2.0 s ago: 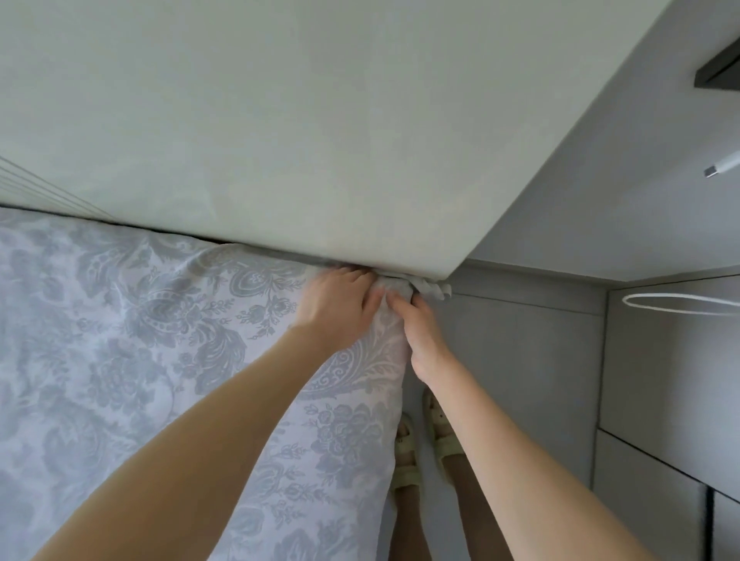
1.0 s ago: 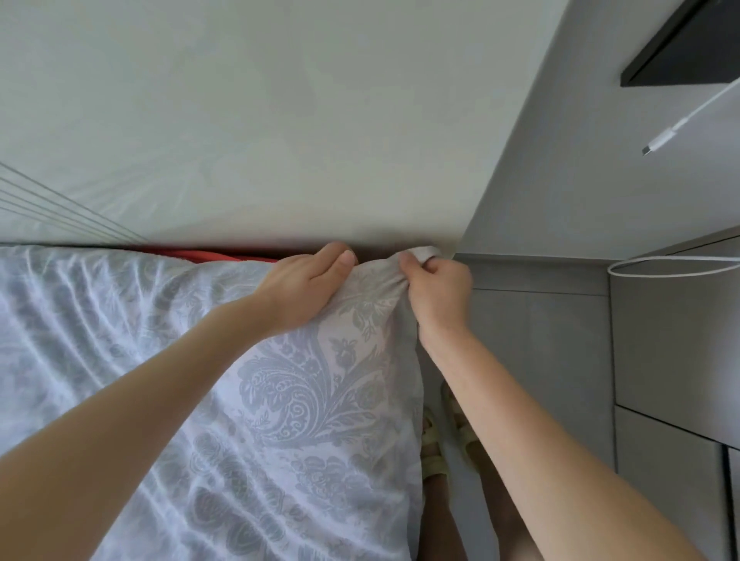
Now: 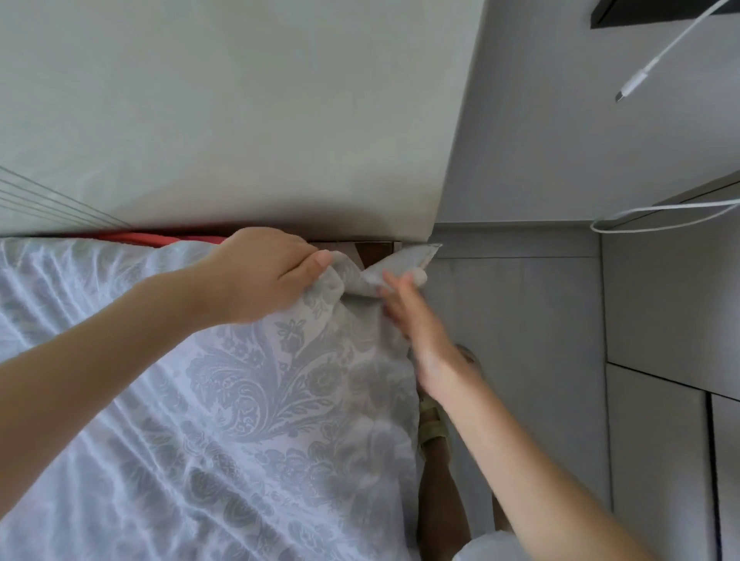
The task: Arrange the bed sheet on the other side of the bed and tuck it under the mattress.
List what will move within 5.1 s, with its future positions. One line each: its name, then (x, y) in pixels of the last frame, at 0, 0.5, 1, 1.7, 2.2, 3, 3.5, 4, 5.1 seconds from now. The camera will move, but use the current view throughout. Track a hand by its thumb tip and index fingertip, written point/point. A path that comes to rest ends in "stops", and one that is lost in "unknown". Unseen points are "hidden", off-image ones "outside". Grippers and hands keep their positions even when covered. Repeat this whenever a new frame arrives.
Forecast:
grey floral bed sheet: (220, 399) (233, 400) (258, 382) (284, 382) (306, 364) (307, 364) (305, 406) (319, 421) (311, 382)
left hand: (327, 252)/(310, 292) (373, 229)/(345, 255) (401, 238)/(392, 238) (360, 238)/(355, 240) (443, 291)/(415, 289) (453, 321)/(412, 313) (439, 364)/(402, 354) (438, 364)/(412, 346) (418, 414)/(399, 403)
right hand: (397, 270)/(368, 272) (392, 260)/(352, 290) (360, 280)/(362, 262) (372, 265)/(370, 268) (430, 325)/(412, 326) (427, 322)/(378, 349) (445, 374)/(429, 373) (424, 420)/(420, 410) (427, 472)/(422, 463)

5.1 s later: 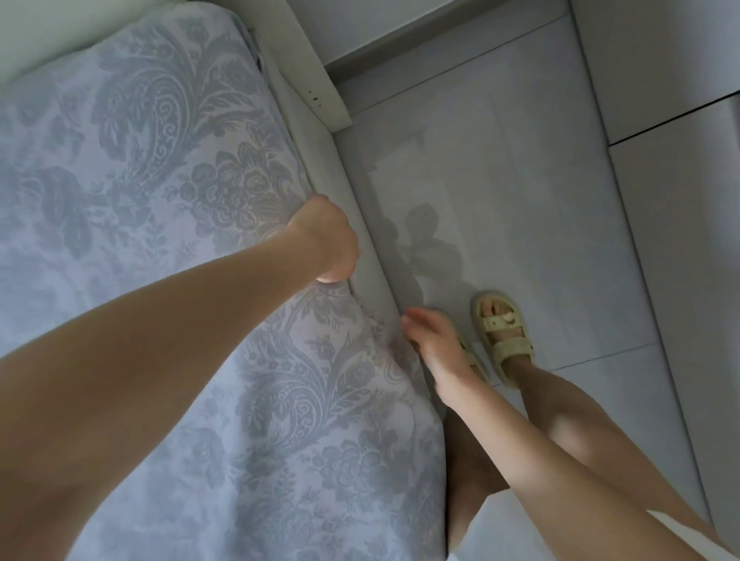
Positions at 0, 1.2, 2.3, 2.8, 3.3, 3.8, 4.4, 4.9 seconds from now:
grey floral bed sheet: (208, 254) (236, 361) (284, 480) (282, 504) (303, 542) outside outside outside
left hand: (359, 247)/(337, 248) (426, 367)/(374, 360) (451, 461)/(428, 440) (457, 497)/(422, 481) (442, 488)/(427, 487) (474, 549)/outside outside outside
right hand: (402, 315)/(398, 312) (408, 395)/(363, 426) (429, 479)/(389, 481) (443, 494)/(397, 528) (501, 548)/outside outside/(477, 558) outside outside

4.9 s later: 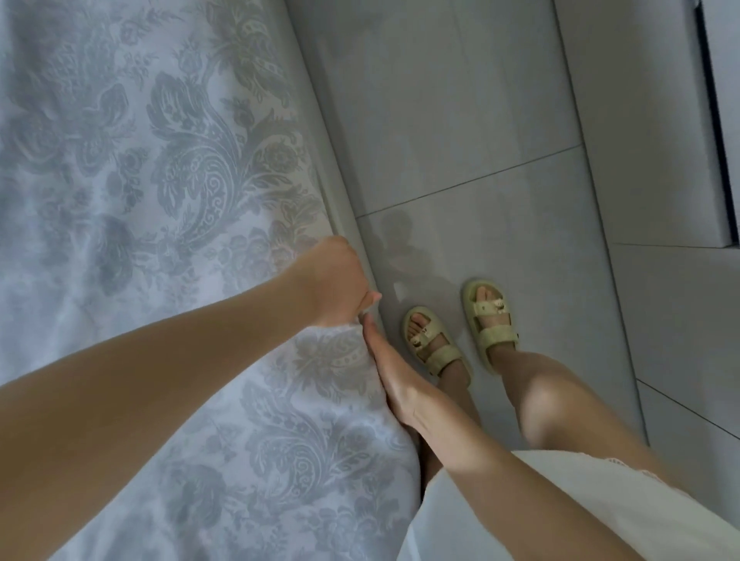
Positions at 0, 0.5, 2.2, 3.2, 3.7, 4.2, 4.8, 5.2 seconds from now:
grey floral bed sheet: (185, 278) (205, 306) (257, 470) outside outside outside outside outside
left hand: (387, 287)/(338, 295) (400, 279)/(349, 297) (424, 454)/(411, 447) outside/(445, 524) outside outside outside outside
right hand: (365, 306)/(321, 329) (390, 388)/(396, 371) (427, 491)/(429, 465) (463, 557)/outside outside outside outside outside

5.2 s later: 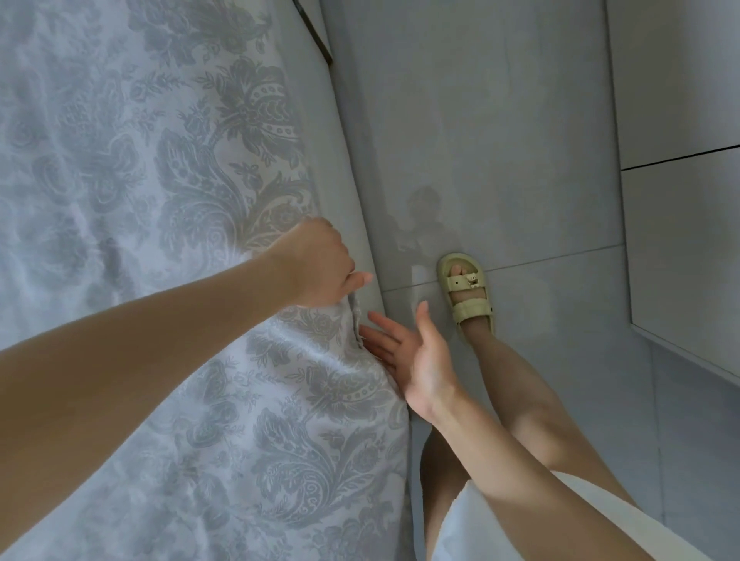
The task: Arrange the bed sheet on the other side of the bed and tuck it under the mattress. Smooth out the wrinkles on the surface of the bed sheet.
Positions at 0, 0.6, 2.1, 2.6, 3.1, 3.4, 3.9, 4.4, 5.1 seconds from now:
grey floral bed sheet: (185, 266) (198, 305) (216, 464) (177, 540) outside outside outside (72, 544) (80, 424)
left hand: (373, 270)/(323, 275) (381, 342)/(342, 333) (406, 431)/(383, 403) outside/(332, 541) outside outside outside outside (169, 459)/(145, 454)
right hand: (421, 301)/(371, 315) (389, 326)/(328, 357) (404, 479)/(365, 499) (405, 552)/(394, 535) outside/(366, 558) outside outside outside/(237, 527) (202, 428)/(175, 411)

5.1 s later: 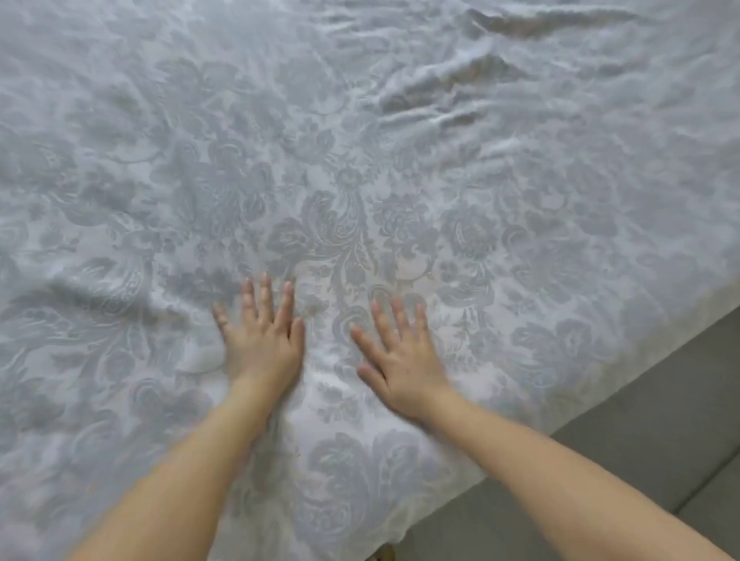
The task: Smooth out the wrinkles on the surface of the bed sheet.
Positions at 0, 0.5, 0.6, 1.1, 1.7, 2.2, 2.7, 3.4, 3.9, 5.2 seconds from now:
grey floral bed sheet: (341, 243) (418, 197) (442, 197) (537, 165) (641, 152) (650, 136) (688, 136) outside outside outside
left hand: (296, 315)/(284, 283) (390, 175)/(378, 151) (445, 206)/(435, 182) (498, 160)/(479, 147) (608, 138)/(593, 126) (678, 189)/(667, 180) (675, 116)/(659, 101) outside outside outside/(733, 115)
right hand: (357, 355)/(353, 320) (402, 185)/(403, 159) (454, 213)/(452, 191) (522, 186)/(517, 170) (674, 174)/(667, 160) outside (733, 131)/(726, 121) outside outside outside

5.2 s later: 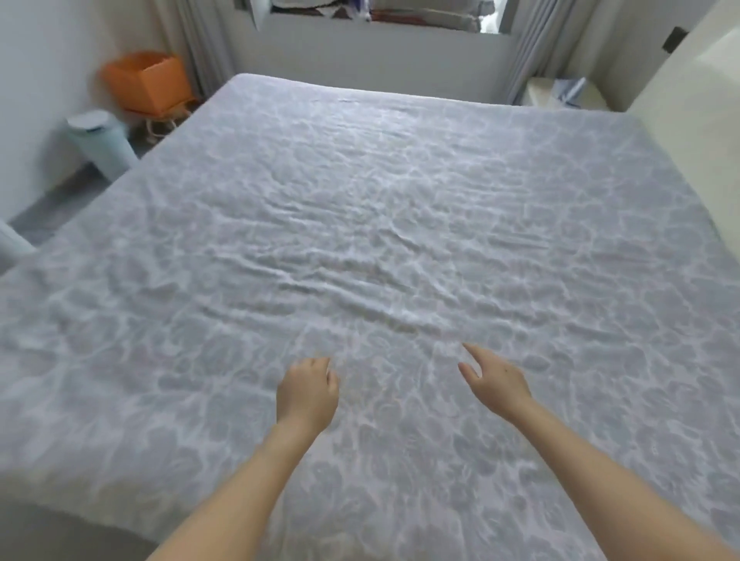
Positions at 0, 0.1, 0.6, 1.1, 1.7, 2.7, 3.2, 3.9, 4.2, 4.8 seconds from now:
grey floral bed sheet: (387, 289) (387, 289) (275, 354) (266, 333) (200, 318) (64, 318) (59, 294) (338, 288) stops
left hand: (330, 362)/(328, 353) (310, 355)/(305, 342) (248, 435)/(249, 413) (216, 352)/(213, 336) (138, 364)/(136, 354) outside outside outside outside outside
right hand: (461, 361)/(464, 337) (426, 351)/(429, 327) (278, 450)/(276, 424) (316, 322)/(327, 303) (280, 305)/(290, 288) (86, 291)/(110, 278) (156, 291)/(180, 278) outside outside (5, 183)/(28, 194)

